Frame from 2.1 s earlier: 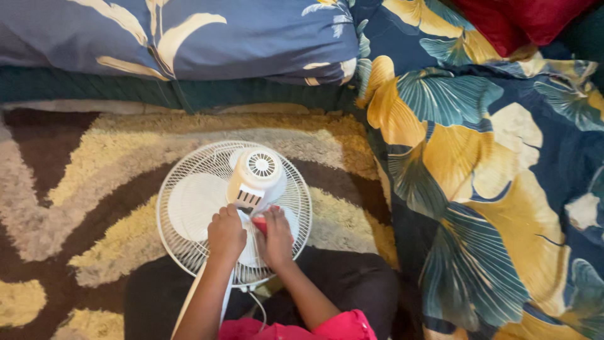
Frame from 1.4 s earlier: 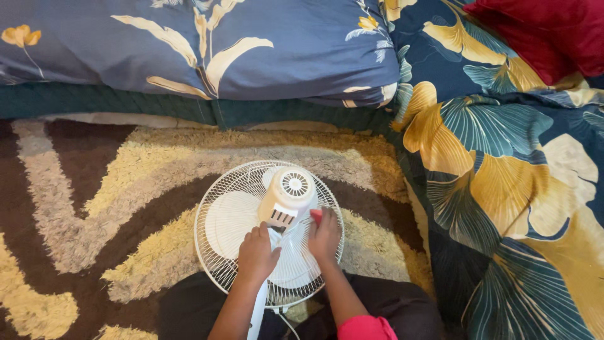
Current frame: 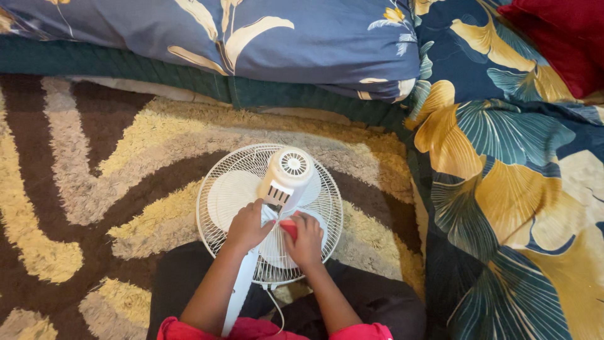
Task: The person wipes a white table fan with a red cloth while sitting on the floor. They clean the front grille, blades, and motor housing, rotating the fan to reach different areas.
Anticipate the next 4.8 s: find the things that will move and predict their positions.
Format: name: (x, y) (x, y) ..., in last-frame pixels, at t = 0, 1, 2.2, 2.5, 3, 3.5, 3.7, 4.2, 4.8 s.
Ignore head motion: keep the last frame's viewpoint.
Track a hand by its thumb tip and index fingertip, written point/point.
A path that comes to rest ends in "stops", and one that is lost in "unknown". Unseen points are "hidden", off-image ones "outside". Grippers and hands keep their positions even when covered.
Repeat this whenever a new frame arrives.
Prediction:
red cloth: (289, 229) (348, 221) (286, 237) (307, 218) (344, 224) (342, 222) (343, 222) (341, 225) (354, 246)
left hand: (273, 223)/(260, 200) (273, 221)/(261, 202) (273, 223)/(260, 199) (271, 223)/(259, 200) (272, 222)/(261, 202) (275, 222)/(266, 195) (290, 260)/(296, 236) (279, 273)/(294, 236) (254, 292)/(263, 231)
right hand: (285, 233)/(293, 217) (345, 216)/(349, 219) (283, 243)/(290, 226) (302, 222)/(316, 212) (342, 219)/(348, 222) (336, 217)/(344, 217) (336, 215)/(346, 215) (334, 218)/(346, 212) (339, 243)/(357, 222)

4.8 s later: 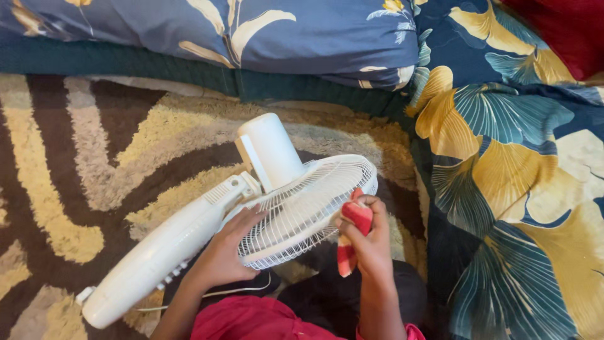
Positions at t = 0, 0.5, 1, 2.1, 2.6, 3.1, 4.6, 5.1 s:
white table fan: (276, 203) (260, 187) (268, 173) (261, 176) (263, 187) (255, 184) (284, 192) (267, 205)
red cloth: (354, 227) (314, 205) (272, 202) (361, 158) (328, 180) (358, 171) (382, 213) (365, 219)
left hand: (255, 271)/(264, 212) (273, 241)/(251, 191) (280, 228)/(256, 185) (232, 224)/(221, 182) (223, 218)/(223, 189) (201, 201)/(203, 180) (188, 189)/(200, 182) (165, 212)/(176, 199)
right hand: (339, 223)/(356, 203) (301, 215)/(314, 189) (274, 217)/(273, 189) (353, 160)/(356, 146) (323, 188)/(323, 170) (355, 167)/(350, 158) (379, 204)/(383, 196) (352, 211)/(357, 201)

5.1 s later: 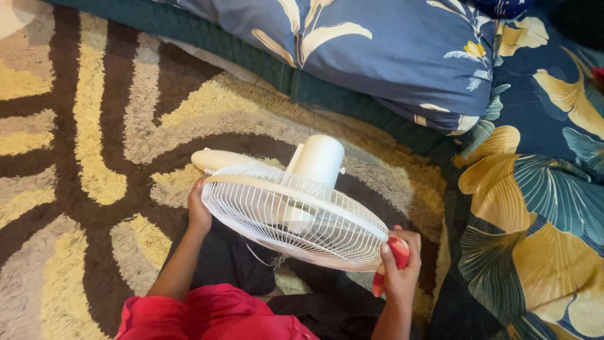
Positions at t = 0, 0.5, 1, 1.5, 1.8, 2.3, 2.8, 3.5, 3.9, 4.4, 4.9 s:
white table fan: (296, 208) (299, 202) (299, 208) (292, 214) (290, 210) (288, 206) (286, 207) (289, 207) (290, 210) (301, 207) (315, 192)
red cloth: (394, 257) (397, 230) (384, 240) (393, 253) (331, 229) (338, 250) (360, 272) (362, 281) (366, 285) (380, 280) (375, 271)
left hand: (198, 183)/(212, 175) (206, 179)/(220, 174) (314, 143)/(314, 128) (342, 188)/(327, 179) (331, 193)/(320, 184) (323, 203)/(316, 192) (325, 203)/(317, 195) (326, 201)/(316, 194) (326, 197)/(318, 194) (326, 197)/(330, 179) (356, 166)/(360, 145)
right hand: (384, 243)/(391, 235) (387, 217)/(394, 211) (371, 227)/(382, 223) (381, 242)/(391, 234) (319, 232)/(341, 210) (322, 246)/(342, 228) (347, 261)/(363, 248) (364, 276)/(375, 266) (369, 282)/(380, 269) (388, 275)/(393, 265) (381, 267)/(400, 275)

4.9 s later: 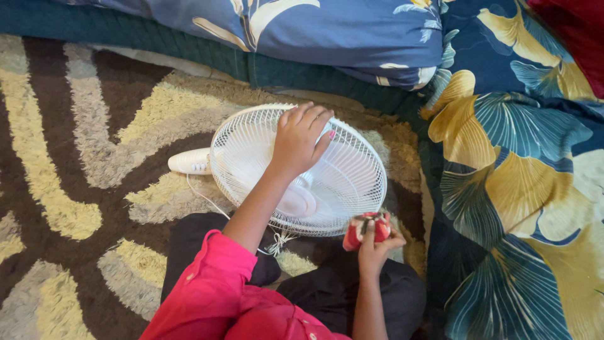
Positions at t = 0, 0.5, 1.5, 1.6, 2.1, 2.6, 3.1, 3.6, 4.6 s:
white table fan: (296, 170) (302, 161) (297, 156) (296, 157) (291, 160) (292, 158) (290, 155) (297, 156) (305, 158)
red cloth: (366, 229) (371, 235) (386, 170) (389, 156) (364, 156) (312, 172) (376, 160) (342, 165) (332, 176)
left hand: (330, 134)/(330, 113) (345, 111)/(342, 95) (322, 151)/(322, 126) (315, 167)/(313, 142) (297, 193)/(296, 172) (298, 189)/(293, 167) (297, 188)/(297, 164) (307, 190)/(305, 160) (303, 180)/(310, 164)
right hand: (371, 224)/(389, 227) (371, 226)/(383, 220) (379, 166)/(393, 158) (380, 155)/(392, 146) (359, 163)/(369, 148) (313, 186)/(315, 170) (373, 160)/(385, 149) (335, 183)/(348, 165) (330, 189)/(338, 171)

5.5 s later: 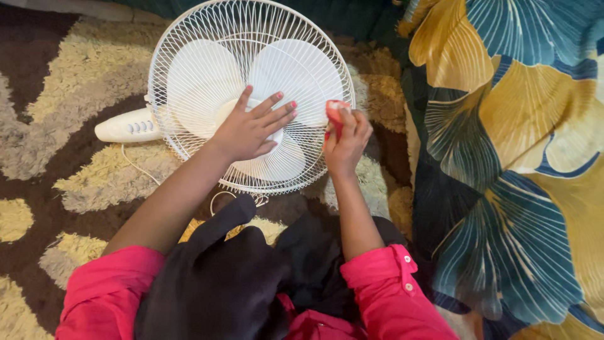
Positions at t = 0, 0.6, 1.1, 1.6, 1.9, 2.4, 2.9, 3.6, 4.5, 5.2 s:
white table fan: (251, 102) (251, 106) (246, 109) (256, 101) (264, 102) (316, 127) (309, 123) (313, 127) (311, 123) (307, 120)
red cloth: (335, 115) (325, 127) (321, 130) (363, 127) (382, 113) (390, 121) (335, 125) (369, 108) (362, 52) (305, 72)
left hand: (274, 143)/(294, 113) (193, 104)/(166, 69) (171, 134)/(148, 132) (182, 138)/(169, 145) (186, 127)/(172, 143) (286, 185)/(256, 155) (274, 194)/(260, 185) (267, 200)/(246, 175) (275, 145)/(265, 67) (269, 147)/(267, 50)
right hand: (334, 125)/(343, 108) (317, 134)/(331, 118) (318, 138)/(328, 123) (356, 126)/(373, 115) (371, 114)/(391, 101) (381, 127)/(397, 112) (327, 132)/(345, 113) (360, 111)/(377, 99) (353, 61)/(371, 40) (308, 85)/(312, 55)

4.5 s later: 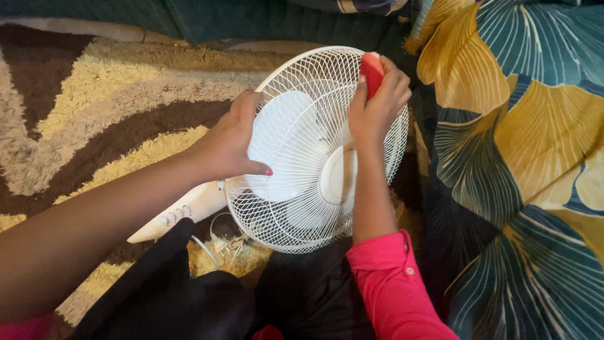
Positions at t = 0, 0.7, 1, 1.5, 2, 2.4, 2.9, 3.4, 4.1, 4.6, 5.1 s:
white table fan: (311, 153) (307, 150) (308, 148) (304, 150) (301, 156) (300, 158) (313, 160) (321, 173) (318, 170) (288, 163) (264, 145)
red cloth: (372, 73) (306, 97) (374, 74) (323, 50) (261, 104) (285, 141) (344, 160) (328, 79) (358, 112) (303, 98) (269, 148)
left hand: (271, 177)/(262, 92) (264, 180)/(265, 73) (264, 180)/(263, 73) (259, 181)/(256, 74) (238, 172)/(252, 81) (246, 147)/(256, 84) (310, 168)/(301, 73) (340, 161)/(361, 92) (318, 180)/(332, 131) (268, 168)/(278, 120) (232, 147)/(218, 92)
right hand: (362, 82)/(382, 60) (310, 109)/(314, 79) (370, 81)/(383, 60) (322, 57)/(326, 31) (271, 123)/(261, 98) (296, 154)/(285, 139) (363, 168)/(347, 149) (333, 100)/(333, 76) (368, 121)/(359, 104) (312, 111)/(304, 89) (276, 161)/(270, 146)

